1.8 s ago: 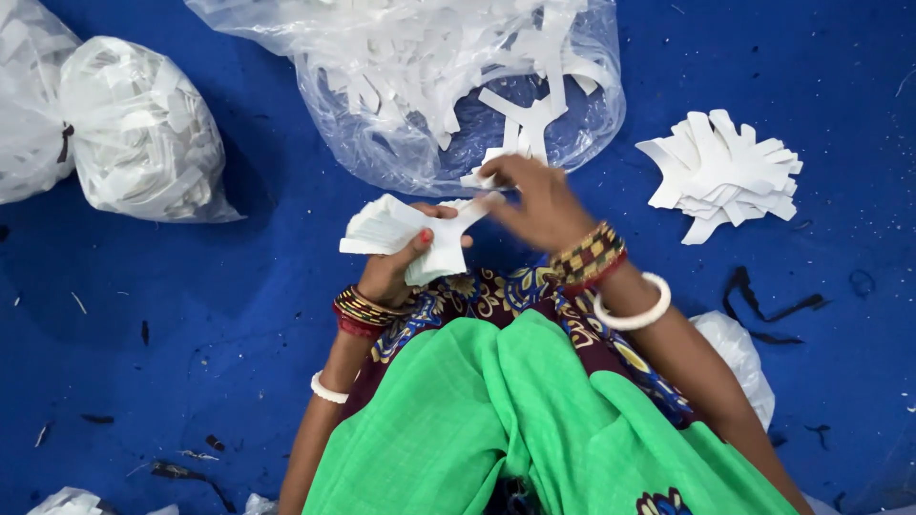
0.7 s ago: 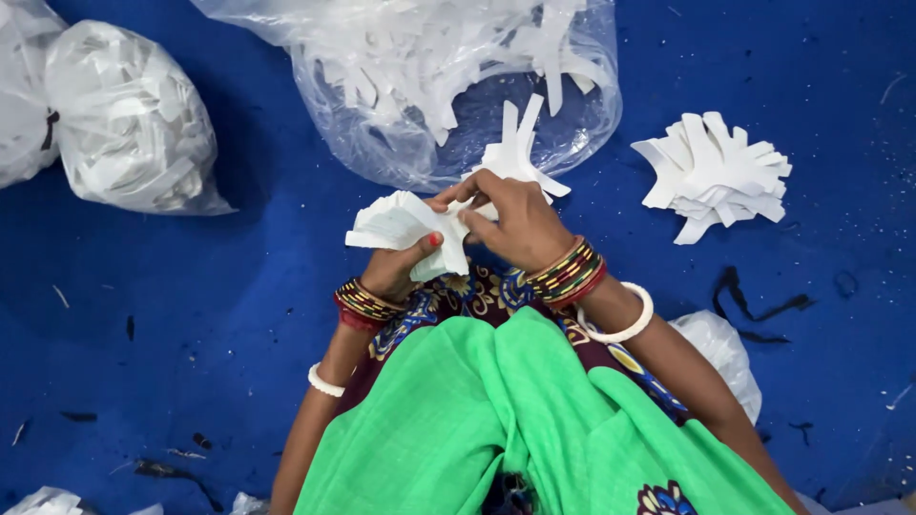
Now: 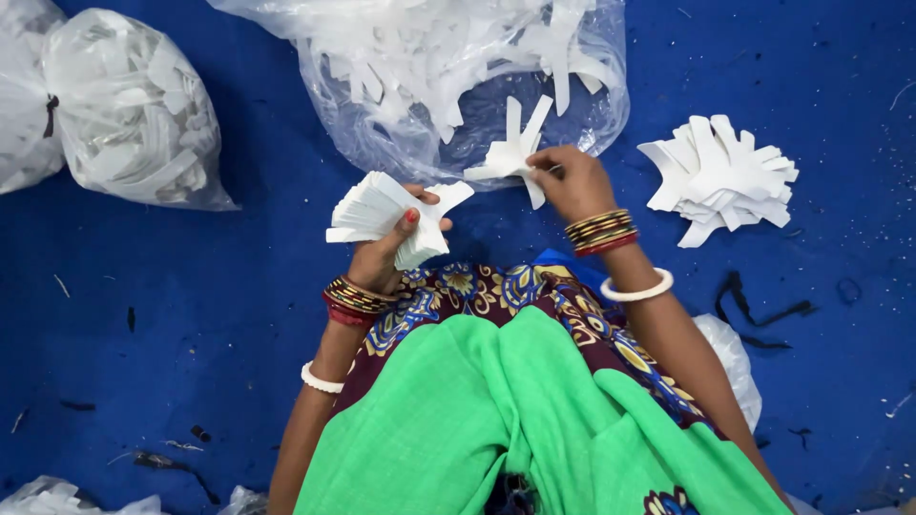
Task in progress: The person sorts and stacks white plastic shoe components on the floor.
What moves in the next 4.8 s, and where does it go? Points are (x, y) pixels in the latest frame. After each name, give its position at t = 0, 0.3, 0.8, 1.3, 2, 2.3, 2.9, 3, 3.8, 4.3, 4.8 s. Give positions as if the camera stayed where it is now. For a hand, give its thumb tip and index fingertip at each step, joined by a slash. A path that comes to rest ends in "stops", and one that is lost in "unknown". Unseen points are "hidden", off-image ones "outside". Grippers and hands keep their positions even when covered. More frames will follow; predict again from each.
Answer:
stack of white plastic shoe pieces: (392, 217) (387, 216) (444, 199) (456, 227) (390, 214) (416, 221) (382, 220) (380, 219) (397, 227) (380, 217) (385, 215)
white Y-shaped plastic piece: (512, 156) (605, 126) (524, 173) (484, 214) hidden hidden hidden hidden hidden hidden hidden
white Y-shaped plastic piece: hidden (517, 148) (517, 148) (517, 148) (518, 150) (457, 227) hidden hidden hidden hidden hidden
left hand: (414, 213)/(421, 189) (410, 211)/(418, 188) (476, 211)/(481, 187) (486, 240)/(494, 217) (415, 211)/(418, 182) (426, 226)/(440, 187) (405, 222)/(409, 194) (403, 219)/(406, 193) (414, 225)/(428, 211) (402, 213)/(404, 189) (407, 211)/(412, 185)
right hand: (535, 175)/(538, 159) (592, 155)/(589, 151) (519, 200)/(514, 199) (491, 229)/(487, 199) (527, 174)/(538, 160) (482, 234)/(479, 206) (531, 181)/(516, 157) (543, 181)/(530, 163) (542, 94)/(557, 37) (552, 197)/(535, 171) (512, 167)/(537, 134)

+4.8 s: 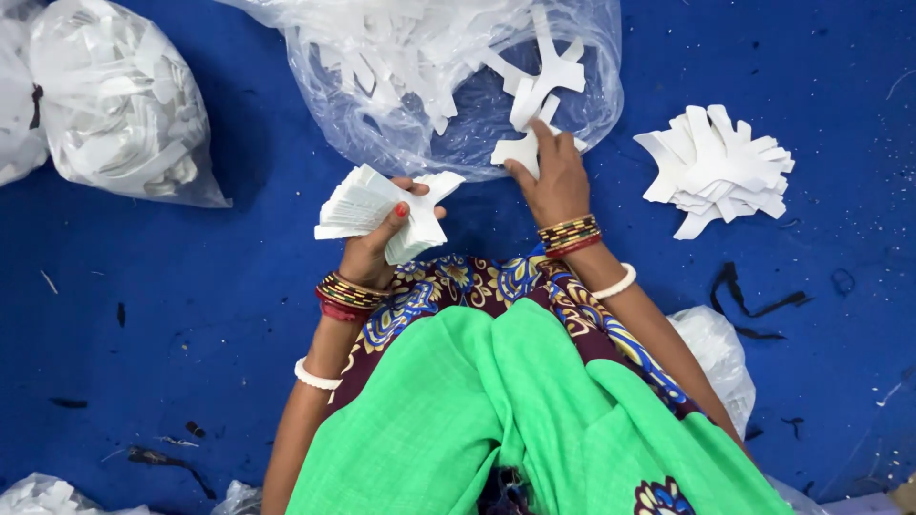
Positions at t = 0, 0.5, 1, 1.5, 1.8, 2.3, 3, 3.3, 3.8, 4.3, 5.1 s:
stack of white plastic shoe pieces: (381, 212) (377, 211) (380, 210) (379, 210) (381, 208) (377, 212) (413, 218) (398, 214) (389, 208) (388, 210) (400, 199)
white Y-shaped plastic piece: (521, 150) (620, 145) (666, 149) (667, 163) (667, 163) (667, 163) (667, 163) (667, 163) hidden hidden hidden
white Y-shaped plastic piece: hidden (531, 131) (531, 131) (531, 131) (530, 130) (527, 180) (462, 208) hidden hidden hidden hidden
white Y-shaped plastic piece: (557, 72) (557, 72) (557, 72) (557, 72) (557, 72) (557, 72) (557, 72) (549, 75) (681, 132) (714, 155) hidden
white Y-shaped plastic piece: hidden hidden hidden hidden hidden hidden (530, 97) (530, 97) (530, 97) (530, 97) (444, 187)
left hand: (403, 208)/(409, 182) (403, 209)/(407, 185) (403, 206)/(405, 182) (402, 203)/(404, 180) (404, 203)/(407, 180) (401, 206)/(406, 179) (444, 225)/(453, 189) (422, 216)/(434, 195) (413, 206)/(419, 184) (411, 207)/(417, 183) (417, 189)/(425, 162)
right hand: (509, 164)/(535, 131) (631, 160)/(634, 145) (641, 162)/(656, 144) (599, 145)/(600, 135) (531, 150)/(536, 127) (531, 166)/(521, 162) (470, 183)/(483, 170) (550, 92)/(557, 55) (672, 159)/(680, 146) (540, 143)/(543, 116) (462, 206)/(471, 196)

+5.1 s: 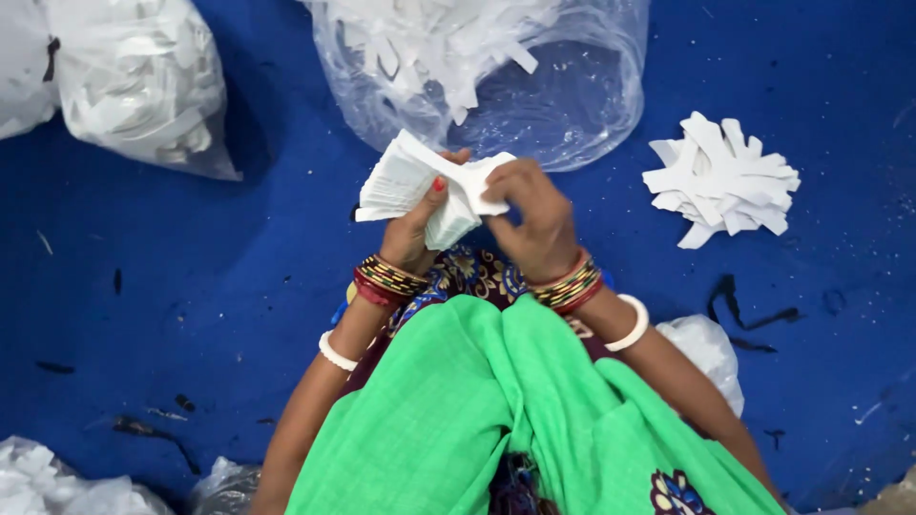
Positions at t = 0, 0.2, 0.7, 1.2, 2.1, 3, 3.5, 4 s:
stack of white plastic shoe pieces: (425, 189) (418, 189) (389, 188) (394, 179) (361, 175) (412, 193) stops
loose bunch of white plastic pieces: hidden hidden (498, 20) outside (585, 104) stops
white Y-shaped plastic piece: hidden hidden hidden hidden hidden (585, 161) (771, 168) (753, 167)
left hand: (441, 182)/(449, 156) (436, 188)/(441, 153) (412, 184)/(417, 160) (417, 176)/(421, 153) (380, 165)/(381, 142) (438, 203)/(433, 167) (437, 199)/(431, 164) (437, 202)/(438, 170)
right hand: (488, 199)/(499, 190) (479, 212)/(478, 203) (528, 121)/(516, 110) (474, 37)/outside (634, 148)/(634, 126) (598, 175)/(608, 167) (759, 190)/(803, 186) (565, 178)/(568, 154)

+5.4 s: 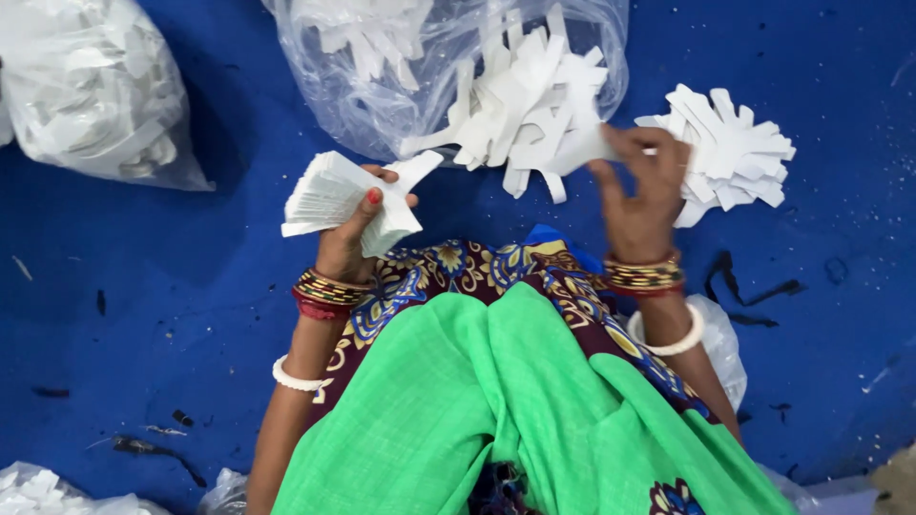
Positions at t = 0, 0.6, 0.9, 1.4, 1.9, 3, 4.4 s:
white Y-shaped plastic piece: (584, 139) (696, 153) (720, 150) (720, 150) (720, 150) hidden hidden
white Y-shaped plastic piece: hidden hidden hidden (537, 79) (547, 78) (716, 133) hidden
white Y-shaped plastic piece: hidden hidden hidden (527, 155) (527, 155) (548, 163) (716, 137)
right hand: (591, 163)/(607, 131) (673, 162)/(677, 135) (537, 133)/(546, 122) (533, 103)/(534, 84) (539, 99)/(524, 97) (569, 171)/(566, 157) (617, 142)/(623, 133)

